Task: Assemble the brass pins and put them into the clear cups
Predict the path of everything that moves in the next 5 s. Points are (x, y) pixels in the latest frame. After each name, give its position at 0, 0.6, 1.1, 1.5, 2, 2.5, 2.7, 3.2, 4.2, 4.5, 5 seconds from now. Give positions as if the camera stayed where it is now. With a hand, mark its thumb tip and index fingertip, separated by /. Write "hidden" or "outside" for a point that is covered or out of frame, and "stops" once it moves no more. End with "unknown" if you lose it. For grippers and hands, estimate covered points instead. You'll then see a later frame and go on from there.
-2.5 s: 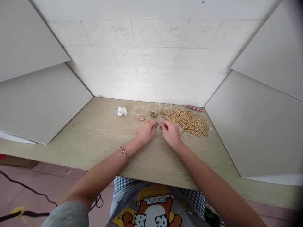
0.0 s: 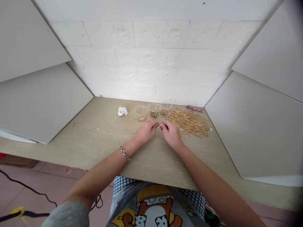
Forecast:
small brass pin: (160, 124) (159, 124) (159, 123) (160, 124) (160, 124) (161, 124) (159, 124) (159, 123) (160, 123) (162, 121) (167, 120)
left hand: (157, 125)/(159, 127) (157, 125)/(160, 127) (158, 124)/(161, 124) (159, 125)/(162, 125) (159, 126)/(161, 127) (161, 125)/(162, 129) (159, 125)/(160, 130) (158, 124)/(157, 130) (160, 120)/(159, 129) (162, 120)/(160, 128) (167, 114)/(164, 126)
right hand: (162, 125)/(160, 126) (162, 125)/(159, 126) (162, 124)/(159, 124) (164, 122)/(165, 128) (161, 124)/(160, 126) (164, 123)/(162, 124) (161, 124)/(160, 126) (161, 124)/(160, 126) (162, 124)/(161, 127) (164, 122)/(163, 125) (171, 115)/(171, 125)

